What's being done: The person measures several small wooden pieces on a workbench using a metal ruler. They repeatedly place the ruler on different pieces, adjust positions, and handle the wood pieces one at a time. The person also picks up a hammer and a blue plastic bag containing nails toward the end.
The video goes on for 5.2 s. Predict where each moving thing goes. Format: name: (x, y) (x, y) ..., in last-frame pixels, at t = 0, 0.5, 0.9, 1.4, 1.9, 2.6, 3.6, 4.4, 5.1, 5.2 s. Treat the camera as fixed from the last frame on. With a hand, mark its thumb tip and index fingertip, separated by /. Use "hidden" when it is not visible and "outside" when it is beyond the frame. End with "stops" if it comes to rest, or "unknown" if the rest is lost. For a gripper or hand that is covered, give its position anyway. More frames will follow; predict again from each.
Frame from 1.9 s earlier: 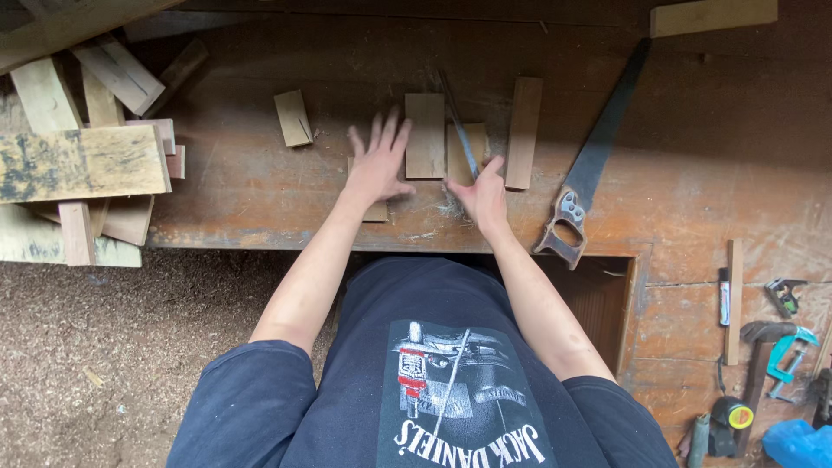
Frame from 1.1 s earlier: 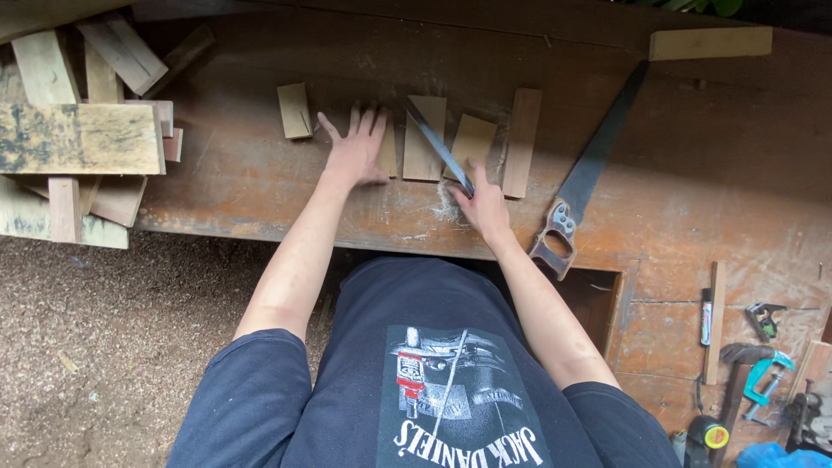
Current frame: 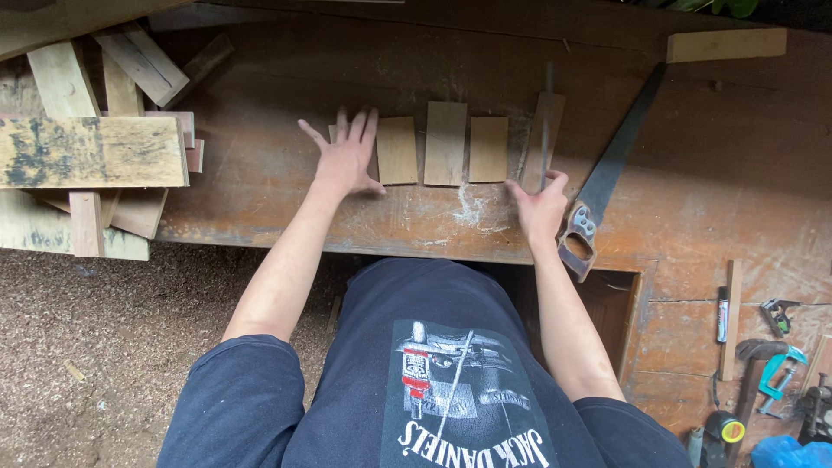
metal ruler: (546, 130) (573, 140) (579, 150) (491, 152) (549, 159) (519, 171) (546, 165) (479, 168) (521, 172) (523, 172)
larger pale wood board: (445, 143) (445, 143) (452, 143) (387, 186) (353, 185) (386, 167) (397, 199) (393, 184) (476, 191) (477, 194)
long narrow reddish wood strip: (541, 144) (550, 146) (567, 156) stops
left hand: (382, 195)/(370, 109) (406, 197)/(398, 114) (433, 192)/(460, 111) (396, 233)/(368, 149) (375, 226)/(330, 149) (400, 219)/(360, 128) (403, 246)/(386, 162) (411, 228)/(382, 147) (396, 202)/(373, 116) (366, 198)/(352, 118)
right hand: (509, 182)/(549, 173) (533, 187)/(558, 185) (542, 192)/(566, 194) (501, 195)/(509, 189) (533, 198)/(546, 181) (512, 212)/(520, 191) (535, 204)/(546, 180) (487, 208)/(484, 180) (482, 202)/(489, 191) (484, 202)/(491, 191)

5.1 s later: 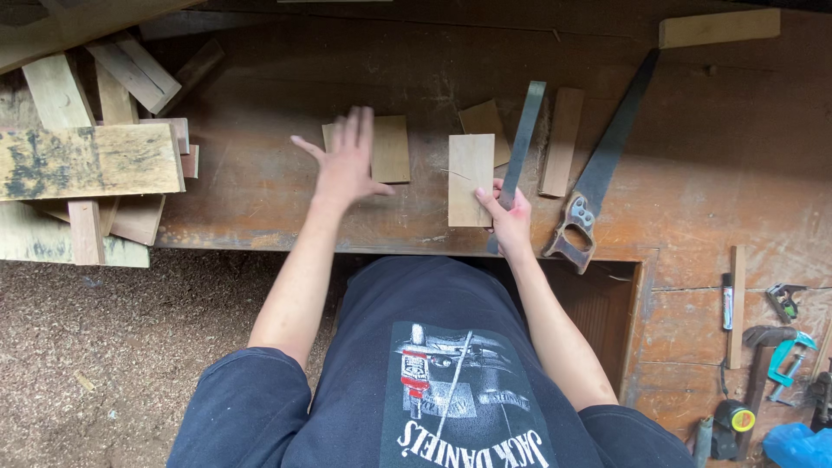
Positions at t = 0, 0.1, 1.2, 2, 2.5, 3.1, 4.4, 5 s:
metal ruler: (517, 161) (520, 162) (518, 171) (511, 170) (478, 158) (465, 158) (466, 149) (475, 177)
small wood block with a saw cut: (334, 146) (341, 155) (345, 149) (369, 155) (353, 165) stops
larger pale wood board: (471, 179) (473, 182) (470, 188) (463, 190) (449, 178) (399, 167) (325, 127) (356, 134)
tan rectangular wood block: (486, 130) (486, 130) (486, 130) (486, 130) (486, 130) (486, 130) (463, 162) (456, 167)
left hand: (393, 196)/(367, 109) (363, 192)/(347, 112) (302, 132)/(364, 121) (379, 186)/(362, 112) (381, 199)/(348, 122) (396, 166)/(387, 151) (313, 119)/(298, 115) (401, 161)/(357, 114)
right hand: (479, 193)/(486, 182) (481, 193)/(488, 182) (480, 199)/(487, 187) (472, 201)/(481, 190) (459, 196)/(466, 177) (449, 194)/(451, 175) (449, 193)/(492, 181) (482, 207)/(493, 208)

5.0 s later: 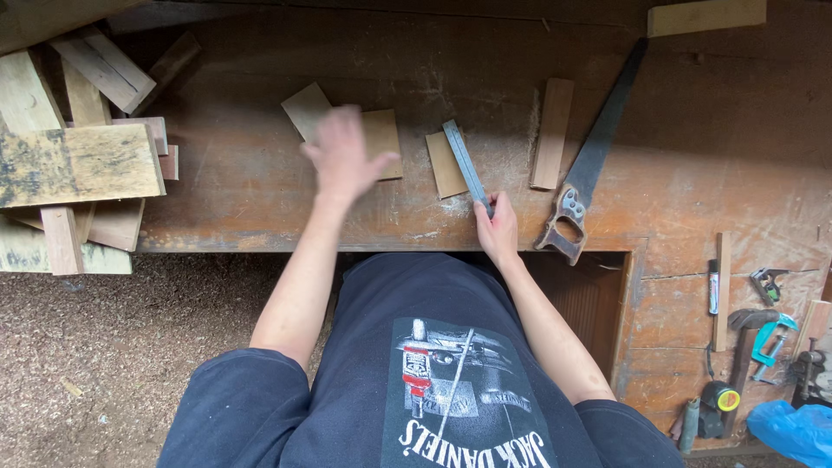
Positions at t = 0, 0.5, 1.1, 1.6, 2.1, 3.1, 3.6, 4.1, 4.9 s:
metal ruler: (469, 173) (466, 184) (504, 167) (512, 164) stops
tan rectangular wood block: (450, 162) (447, 162) (459, 179) (465, 176) (462, 174) (470, 174) stops
left hand: (395, 158)/(348, 110) (453, 196)/(422, 126) (436, 179)/(424, 154) (439, 166)/(435, 154) (439, 161)/(438, 147) (447, 160)/(445, 147) stops
right hand: (477, 202)/(488, 203) (482, 214)/(484, 192) (533, 178)/(516, 160) (537, 175)/(521, 156) (541, 179)/(523, 159) (546, 180)/(528, 158) (512, 182)/(510, 156) (496, 179)/(502, 154) (504, 171)/(500, 160)

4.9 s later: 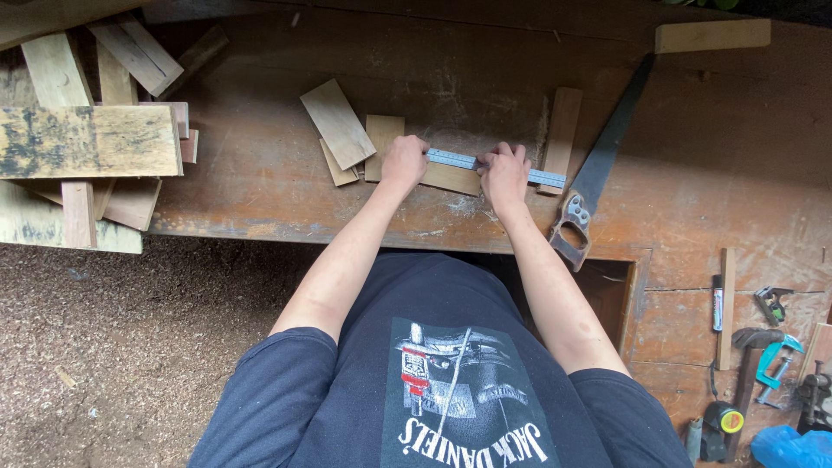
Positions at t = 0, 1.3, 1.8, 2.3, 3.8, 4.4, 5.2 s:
metal ruler: (493, 168) (496, 168) (498, 166) (508, 194) (492, 187) stops
left hand: (424, 158)/(429, 147) (431, 146)/(433, 150) (430, 149)/(434, 148) (442, 190)/(444, 133) (449, 177)/(445, 130) (449, 152)/(446, 132) (450, 151)/(442, 132)
right hand: (482, 171)/(479, 161) (489, 171)/(484, 158) (493, 171)/(487, 155) (507, 199)/(511, 182) (479, 187)/(479, 157) (483, 188)/(479, 155) (487, 187)/(480, 157)

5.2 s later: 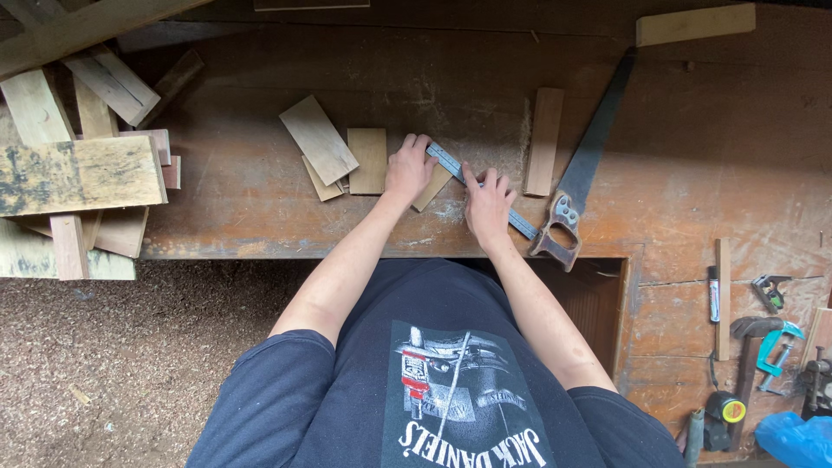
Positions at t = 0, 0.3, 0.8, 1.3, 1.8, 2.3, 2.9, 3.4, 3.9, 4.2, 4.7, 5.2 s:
metal ruler: (481, 191) (481, 191) (483, 191) (482, 192) (481, 193) (482, 194) (480, 194) (480, 192) (478, 191) (474, 203) (457, 208) (457, 212)
tan rectangular wood block: (430, 182) (430, 182) (430, 182) (430, 182) (430, 182) (430, 182) (430, 182) (430, 182) (425, 176) (437, 158) (442, 156) (446, 159)
left hand: (436, 159)/(427, 140) (436, 157)/(430, 139) (438, 158)/(432, 139) (435, 155)/(433, 140) (434, 155)/(435, 141) (431, 152)/(433, 142) (428, 150)/(423, 150) (432, 158)/(428, 149) (419, 221)/(398, 159) (421, 197)/(409, 145) (406, 173)/(406, 150) (406, 163)/(419, 153)
right hand: (475, 193)/(466, 164) (475, 194)/(465, 164) (475, 195)/(462, 159) (464, 190)/(449, 159) (463, 189)/(447, 159) (463, 190)/(448, 160) (463, 190)/(447, 160) (463, 190)/(448, 159) (467, 194)/(445, 155) (462, 203)/(440, 169) (445, 211)/(425, 176) (444, 212)/(427, 177)

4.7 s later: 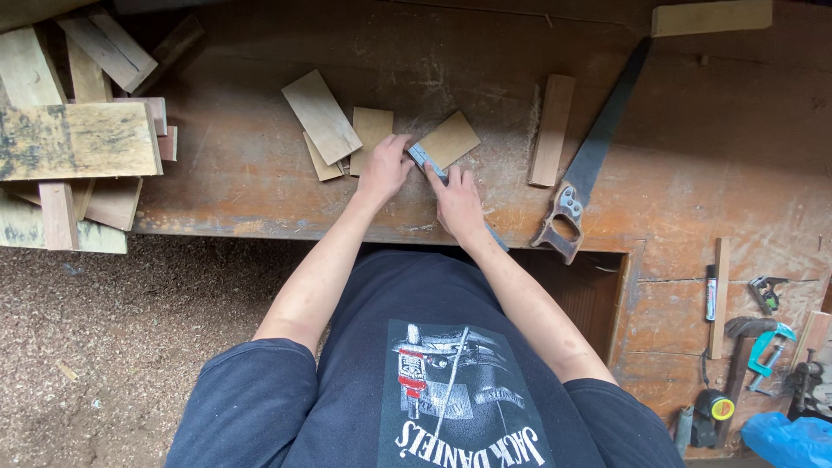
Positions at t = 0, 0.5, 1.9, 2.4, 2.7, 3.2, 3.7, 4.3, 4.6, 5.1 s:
metal ruler: (459, 198) (458, 202) (450, 200) (451, 200) (450, 202) (475, 182) (482, 178) stops
left hand: (408, 159)/(409, 135) (409, 149)/(422, 138) (419, 150)/(420, 150) (420, 151)/(421, 151) (413, 155)/(424, 147) (379, 149)/(329, 103) (368, 158)/(313, 107) (370, 160)/(312, 107) stops
right hand: (446, 200)/(428, 163) (445, 201)/(430, 164) (431, 184)/(440, 174) (431, 184)/(440, 174) (438, 194)/(439, 169) (462, 176)/(469, 155) (462, 172)/(455, 149) stops

